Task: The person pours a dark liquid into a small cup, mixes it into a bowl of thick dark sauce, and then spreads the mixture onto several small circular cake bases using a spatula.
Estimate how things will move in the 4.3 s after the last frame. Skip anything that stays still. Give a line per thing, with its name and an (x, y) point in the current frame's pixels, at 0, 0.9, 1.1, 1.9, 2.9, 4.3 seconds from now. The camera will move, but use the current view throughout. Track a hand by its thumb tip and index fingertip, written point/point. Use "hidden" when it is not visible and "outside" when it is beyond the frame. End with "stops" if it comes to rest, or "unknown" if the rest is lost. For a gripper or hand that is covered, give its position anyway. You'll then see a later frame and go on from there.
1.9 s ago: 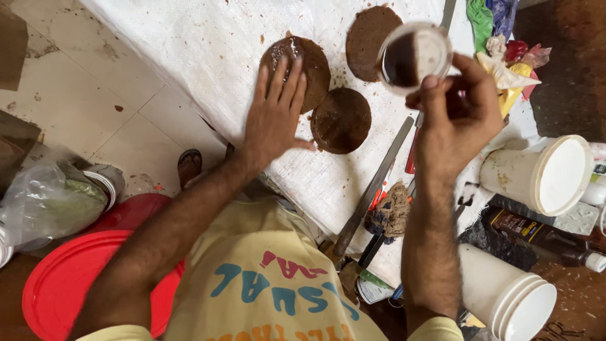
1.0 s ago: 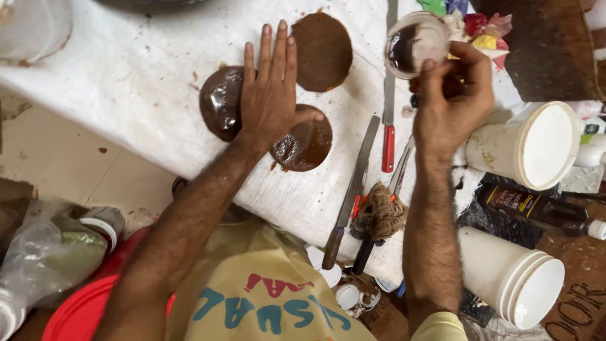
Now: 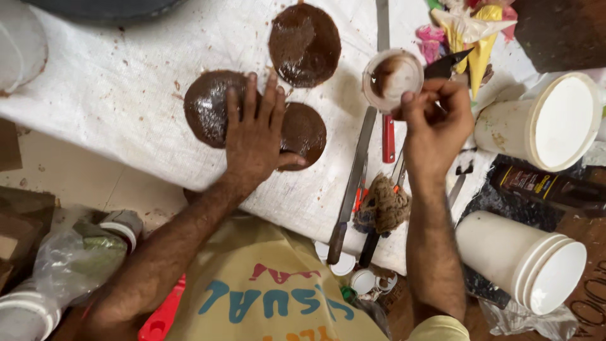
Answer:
small clear plastic cup: (392, 81) (330, 152) (340, 132) (263, 88) (381, 101) (381, 101)
left hand: (304, 163)/(279, 88) (290, 217)/(271, 154) (272, 183)/(232, 123) (254, 150)/(193, 107) (243, 135)/(197, 110) (321, 211)/(323, 163)
right hand: (411, 92)/(422, 85) (343, 170)/(353, 170) (353, 153)/(363, 152) (305, 114)/(310, 113) (291, 109)/(295, 99) (364, 311)/(376, 298)

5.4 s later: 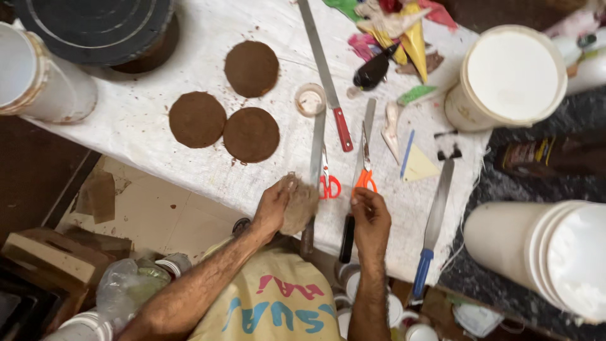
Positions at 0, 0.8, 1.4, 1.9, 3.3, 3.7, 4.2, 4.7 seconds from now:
round chocolate cake layer: (197, 119) (197, 119) (212, 136) (208, 130) (171, 125) (184, 127) (185, 125) (177, 128)
round chocolate cake layer: (252, 68) (252, 68) (265, 49) (229, 80) stops
round chocolate cake layer: (251, 134) (251, 134) (251, 134) (251, 134) (233, 146) (235, 143) (236, 136) (223, 132)
frayed brown rag: (297, 205) (276, 156) stops
left hand: (291, 184)/(301, 185) (230, 147)/(218, 126) (201, 130)/(180, 101) (195, 124)/(179, 104) (160, 121)/(140, 101) (175, 123)/(163, 107) (194, 152)/(181, 116) (180, 166)/(171, 131)
right hand: (350, 199)/(354, 189) (270, 115)/(289, 104) (265, 49)/(284, 45) (256, 96)/(281, 75) (218, 182)/(243, 132) (222, 168)/(249, 131) (218, 177)/(250, 132) (212, 134)/(230, 101)

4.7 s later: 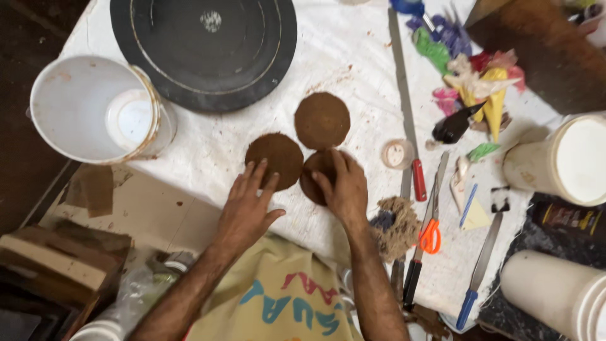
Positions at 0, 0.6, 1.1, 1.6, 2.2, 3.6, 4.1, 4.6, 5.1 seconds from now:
round chocolate cake layer: (322, 120) (326, 107) (336, 125) (323, 131) (343, 142) stops
round chocolate cake layer: (324, 176) (332, 189) stops
frayed brown rag: (396, 228) (396, 228) (396, 228) (396, 228) hidden (387, 205) (441, 266) hidden hidden
black round cake turntable: (208, 27) (208, 27) (208, 27) (208, 27) outside hidden hidden hidden hidden
empty stained plastic bucket: (100, 110) (100, 110) (100, 110) (100, 110) (163, 159) (269, 142) (401, 264) (380, 328) (394, 309)
left hand: (285, 212)/(274, 173) (254, 184)/(249, 162) (243, 110)/(259, 80) (221, 156)/(183, 139) (167, 203)/(114, 183) (267, 192)/(292, 188) (387, 303)/(399, 256) (369, 229)/(373, 211) unknown
right hand: (310, 175)/(332, 143) (327, 97)/(344, 92) (341, 124)/(353, 117) (328, 122)/(342, 110) (280, 33)/(274, 19) (369, 204)/(375, 202) (387, 329)/(404, 300) outside (388, 318)/(387, 317)

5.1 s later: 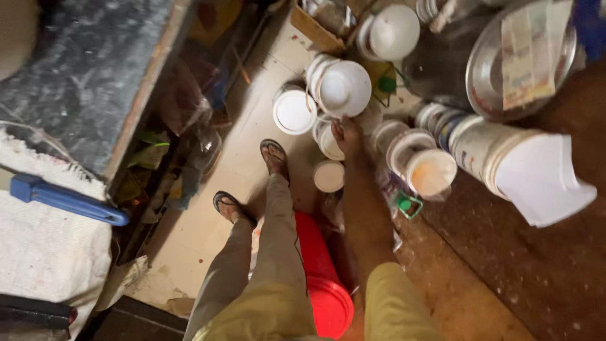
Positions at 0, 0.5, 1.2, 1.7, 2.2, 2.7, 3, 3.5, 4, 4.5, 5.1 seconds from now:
small clear plastic cup: outside outside outside outside outside outside outside (106, 267) hidden hidden hidden
frayed brown rag: hidden hidden outside (67, 265) (108, 266) (102, 273) (112, 301) (101, 329) (103, 331) (72, 292) (59, 193)
empty stained plastic bucket: (341, 88) (384, 74) stops
long knife with brown handle: (51, 187) (51, 187) (18, 235) (5, 224) (6, 242) stops
blue-handled icing spatula: (43, 192) (43, 192) (43, 192) (43, 192) (43, 192) (43, 192) (43, 192) (43, 192) (43, 192) (43, 192) (38, 147)
right hand: (341, 111)/(343, 109) (333, 159)/(363, 143) (104, 274)/(64, 257) (67, 253)/(62, 219) (96, 298)/(96, 263) outside/(38, 318) outside (180, 249)/(172, 244) (335, 141)/(336, 144) (206, 189)/(202, 165) (201, 147)/(202, 125)

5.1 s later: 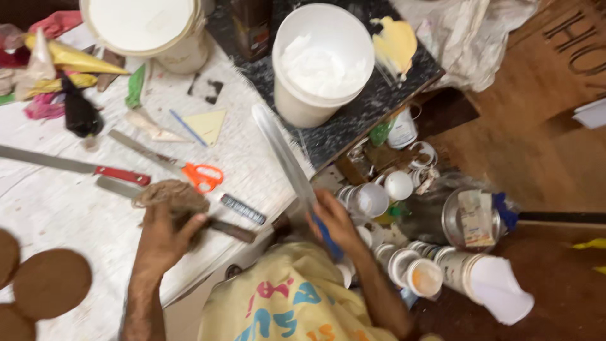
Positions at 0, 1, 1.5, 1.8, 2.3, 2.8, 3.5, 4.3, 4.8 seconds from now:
round chocolate cake layer: (13, 324) (13, 324) (13, 324) (13, 324) (13, 324) outside outside outside outside
blue-handled icing spatula: (299, 182) (354, 175) (373, 162) (362, 162) (344, 186) (96, 296) (12, 316) (14, 290) (51, 270)
white bucket of whipped cream: (320, 64) (345, 96) (347, 103) (348, 99) (308, 84) (265, 111) stops
left hand: (202, 217)/(184, 204) (357, 104)/(328, 94) (354, 120)/(325, 105) (362, 113)/(328, 96) (280, 131)/(276, 135) outside outside outside outside
right hand: (318, 207)/(313, 198) (365, 199)/(354, 184) (396, 202)/(379, 183) (368, 182)/(359, 162) (367, 207)/(358, 191) (172, 281)/(160, 257) (91, 301)/(69, 284) (88, 279)/(70, 267) (105, 257)/(87, 244)

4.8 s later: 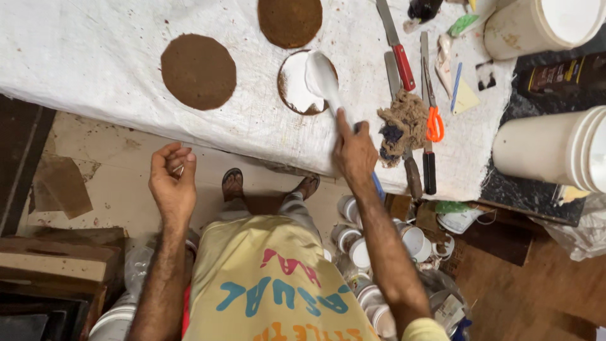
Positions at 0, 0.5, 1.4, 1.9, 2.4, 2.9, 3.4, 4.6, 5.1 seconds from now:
round chocolate cake layer: (290, 19) (290, 19) (290, 19) (290, 19) (290, 19) (290, 19) (294, 15) (304, 6) (304, 6)
blue-handled icing spatula: (341, 116) (303, 120) (350, 99) (324, 110) (312, 128) (311, 125) (381, 182) (340, 109) (559, 188)
left hand: (191, 158)/(178, 149) (200, 163)/(188, 151) (207, 165)/(198, 153) (210, 173)/(202, 161) (199, 175)/(190, 164) (223, 158)/(214, 143) (291, 14)/(235, 3) (213, 114)/(202, 102) (406, 160)/(404, 145)
right hand: (340, 133)/(342, 113) (311, 150)/(311, 126) (347, 127)/(352, 107) (334, 143)/(331, 121) (326, 149)/(320, 129) (322, 162)/(321, 138) (385, 187)/(382, 170) (365, 127)/(349, 106) (560, 205)/(562, 187)

